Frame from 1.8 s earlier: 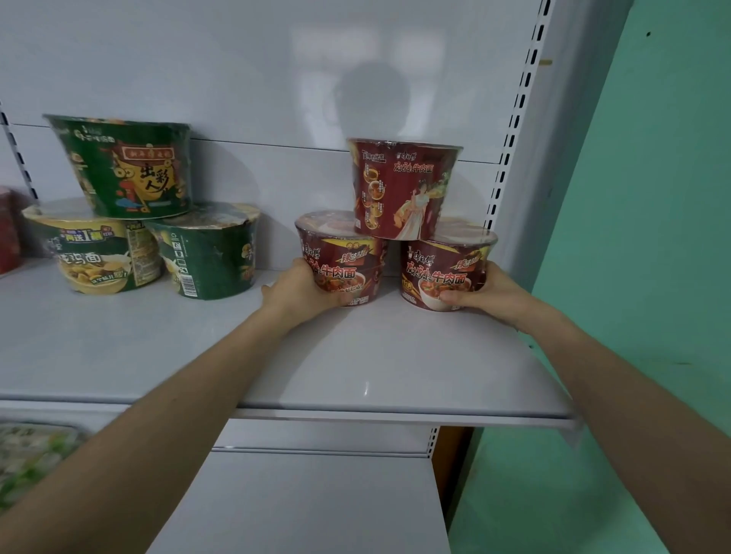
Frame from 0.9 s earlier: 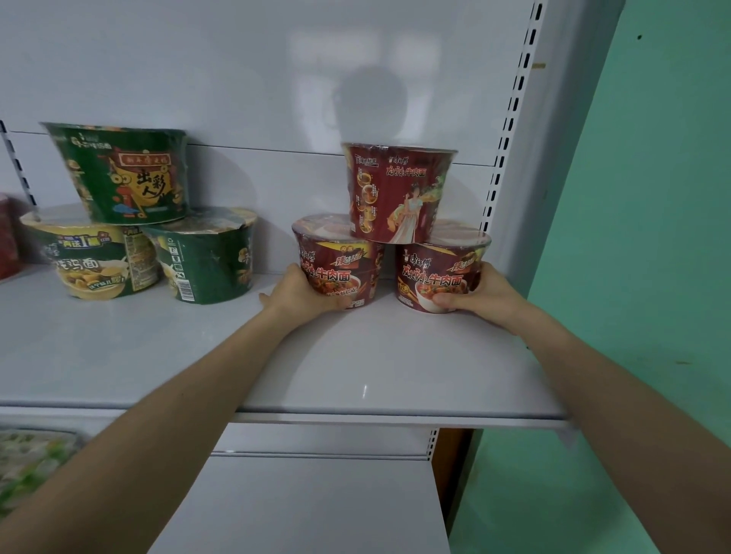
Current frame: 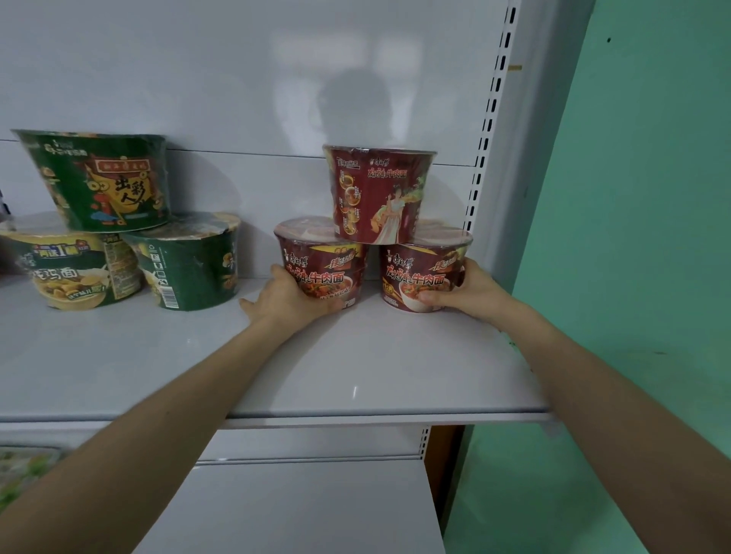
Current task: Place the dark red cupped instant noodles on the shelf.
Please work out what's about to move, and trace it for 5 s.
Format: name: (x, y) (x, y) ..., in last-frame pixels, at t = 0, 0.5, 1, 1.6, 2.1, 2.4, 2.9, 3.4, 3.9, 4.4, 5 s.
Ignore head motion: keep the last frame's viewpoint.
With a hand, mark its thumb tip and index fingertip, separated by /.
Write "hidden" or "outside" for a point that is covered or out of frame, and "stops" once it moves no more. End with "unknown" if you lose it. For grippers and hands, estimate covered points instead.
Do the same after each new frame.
dark red noodle cup: (377, 194) (367, 193) (389, 195) (369, 194) (376, 193) (390, 195) (393, 195) (398, 195) (393, 195) (386, 195) (381, 194)
left hand: (345, 295)/(287, 271) (316, 235)/(307, 234) (325, 235)/(307, 237) (372, 216)/(326, 202) (342, 185)/(336, 192) (336, 211)/(330, 190) (331, 211)/(330, 178) (341, 212)/(348, 179) (343, 212)/(343, 193) (343, 212)/(335, 200) (338, 218)/(331, 212)
right hand: (417, 298)/(432, 265) (366, 154)/(390, 126) (393, 155)/(414, 150) (422, 154)/(406, 145) (406, 136)/(425, 138) (449, 145)/(438, 182) (440, 185)/(439, 180) (437, 205)/(434, 183) (438, 200)/(432, 192) (424, 221)/(420, 193) (425, 212)/(422, 198)

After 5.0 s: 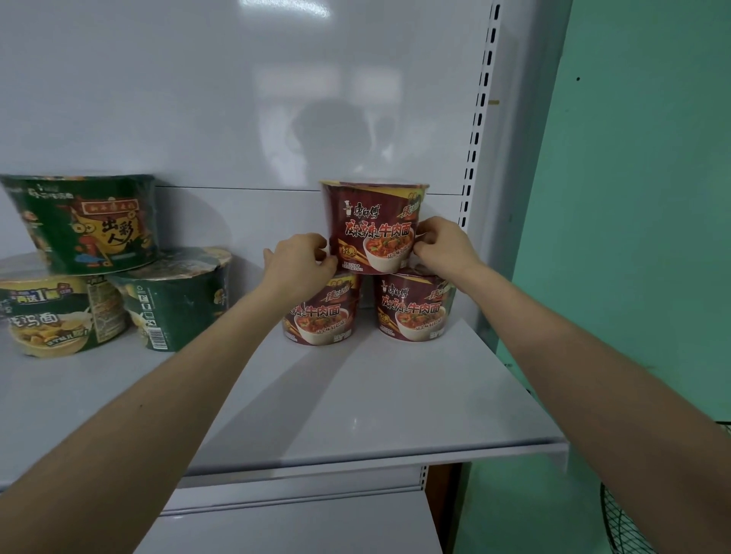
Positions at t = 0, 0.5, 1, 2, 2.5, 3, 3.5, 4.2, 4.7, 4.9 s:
green noodle cup: (88, 223) (88, 223) (88, 223) (88, 223) (88, 223) (88, 223) (80, 223) (73, 222) stops
green and yellow noodle cup: (59, 307) (59, 307) (59, 307) (59, 307) (59, 307) (59, 307) (15, 309) outside stops
green and yellow noodle cup: (174, 300) (174, 300) (174, 300) (174, 300) (174, 300) (174, 300) (174, 300) (174, 300) (159, 305) (152, 306)
left hand: (332, 252)/(324, 244) (331, 252)/(328, 251) (324, 272)/(313, 265) (79, 412)/(52, 429) outside outside (0, 287)/(6, 282) (0, 231)/outside (31, 196)/(28, 166) (28, 195)/(24, 164)
right hand: (418, 242)/(413, 228) (416, 246)/(407, 235) (443, 245)/(441, 237) (201, 330)/(214, 335) (149, 307)/(169, 309) (115, 200)/(145, 184) (94, 184)/(114, 175) (88, 168)/(120, 154) (132, 282)/(146, 279) (134, 263)/(160, 266)

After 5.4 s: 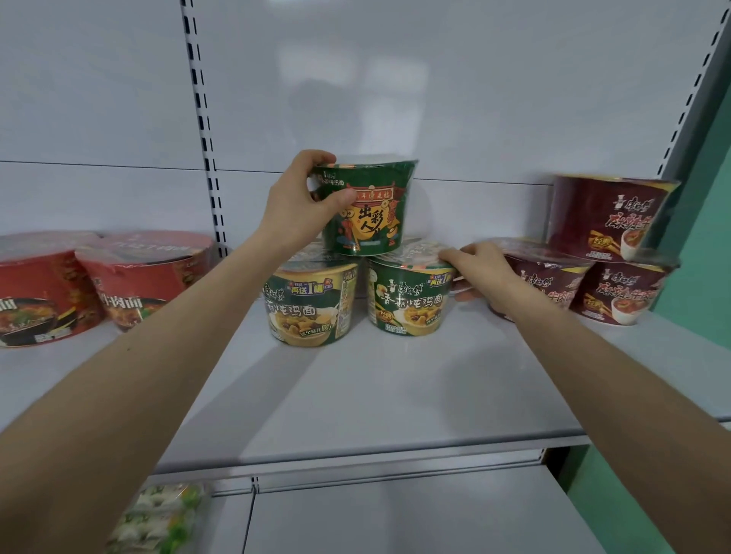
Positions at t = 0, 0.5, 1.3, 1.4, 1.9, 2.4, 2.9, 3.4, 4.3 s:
green noodle cup: (364, 207) (364, 207) (369, 210) (368, 207) (369, 209) (369, 210) (371, 208) (377, 212) (385, 186)
left hand: (352, 187)/(334, 156) (351, 186)/(333, 157) (336, 290)/(333, 250) (325, 282)/(332, 258) (336, 263)/(329, 254) (340, 260)/(328, 253) (362, 182)/(339, 157) (346, 184)/(318, 163) (352, 165)/(341, 157)
right hand: (436, 251)/(445, 259) (447, 238)/(444, 259) (399, 192)/(410, 168) (398, 189)/(410, 165) (396, 193)/(409, 165) (397, 193)/(412, 164) (413, 174)/(423, 147) (427, 198)/(413, 181) (433, 166)/(419, 182)

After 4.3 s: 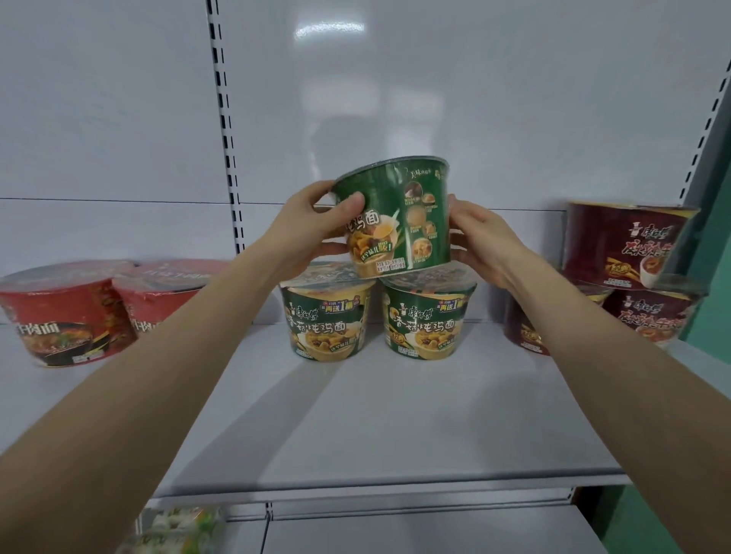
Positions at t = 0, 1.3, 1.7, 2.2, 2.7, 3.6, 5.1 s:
green noodle cup: (395, 217) (382, 243) stops
green and yellow noodle cup: (426, 314) (426, 314) (423, 318) (423, 318) (424, 319) (427, 320) (308, 328)
left hand: (362, 200)/(354, 191) (363, 261)/(336, 220) (372, 278)/(343, 229) (366, 276)/(339, 229) (366, 280)/(338, 235) (367, 274)/(326, 229) outside
right hand: (442, 198)/(428, 212) (425, 277)/(430, 252) (437, 306)/(433, 285) (436, 305)/(431, 282) (435, 305)/(430, 281) (431, 294)/(429, 273) (101, 261)/(132, 257)

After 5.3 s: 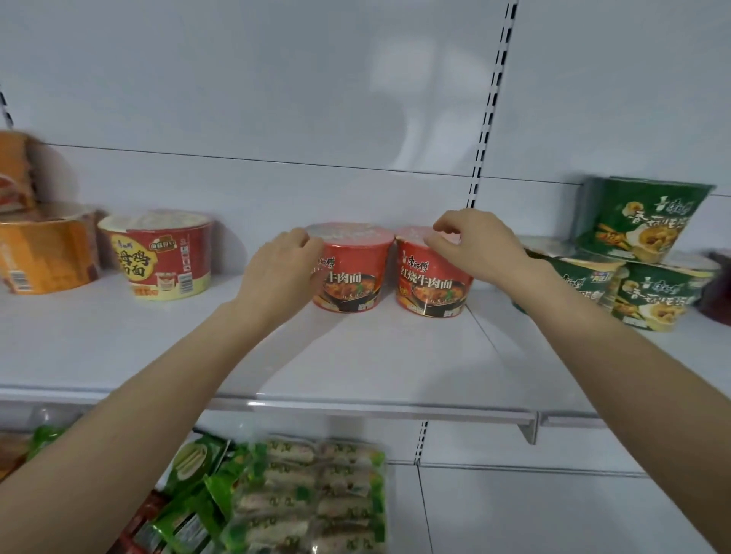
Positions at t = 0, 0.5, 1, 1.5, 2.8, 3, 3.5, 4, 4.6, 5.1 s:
red and cream noodle cup: (160, 255) (160, 255) (160, 255) (160, 255) (160, 255) (160, 255) (160, 255) (146, 254) (187, 259) (195, 256)
left hand: (320, 264)/(315, 245) (345, 244)/(345, 236) (352, 248)/(357, 239) (339, 248)/(347, 237) (321, 243)/(316, 241) (292, 284)/(269, 298) (23, 309)/(10, 323) (58, 262)/(57, 256) (156, 247)/(153, 222) (165, 245)/(161, 220)
right hand: (422, 232)/(432, 227) (426, 256)/(427, 245) (428, 254)/(426, 247) (427, 253)/(426, 240) (423, 239)/(429, 230) (361, 212)/(361, 213) (138, 210)/(150, 217) (131, 245)/(155, 221) (185, 244)/(194, 226) (201, 246)/(208, 222)

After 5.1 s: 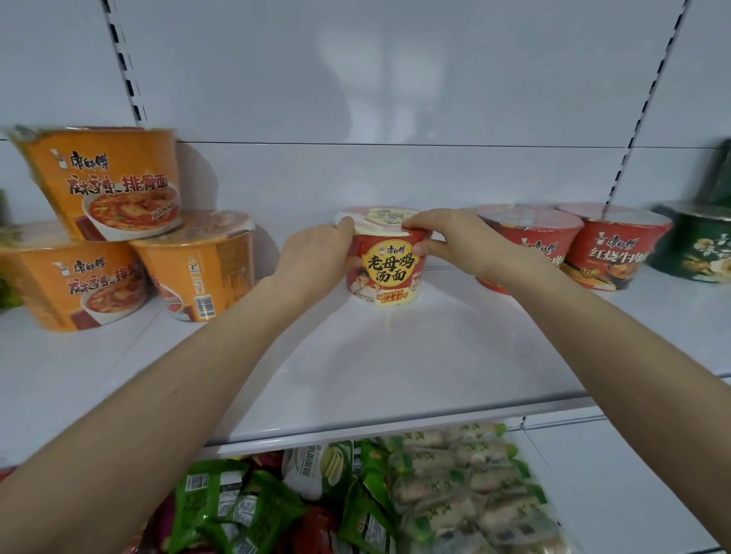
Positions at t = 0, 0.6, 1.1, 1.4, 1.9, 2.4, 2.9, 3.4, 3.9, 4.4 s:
orange noodle cup: (105, 183) (105, 183) (105, 183) (105, 183) (105, 183) (115, 184) (110, 185) (98, 184) (118, 183) (130, 183)
orange noodle cup: (199, 267) (199, 267) (199, 267) (199, 267) (199, 267) (199, 267) (199, 267) (199, 267) (199, 267) (216, 274)
left hand: (361, 249)/(343, 220) (257, 311)/(228, 325) (43, 315)/(12, 335) outside (44, 264)/(15, 237) (26, 271)/(28, 226) (36, 267)/(32, 234) (23, 266)/(36, 230) (27, 262)/(36, 235) (103, 217)/(82, 193)
right hand: (413, 245)/(401, 219) (325, 195)/(327, 196) (135, 174)/(156, 181) (93, 162)/(117, 164) (124, 153)/(135, 111) (85, 132)/(109, 126) (77, 126)/(96, 124) (48, 124)/(74, 111) (106, 141)/(129, 117) (168, 233)/(234, 230)

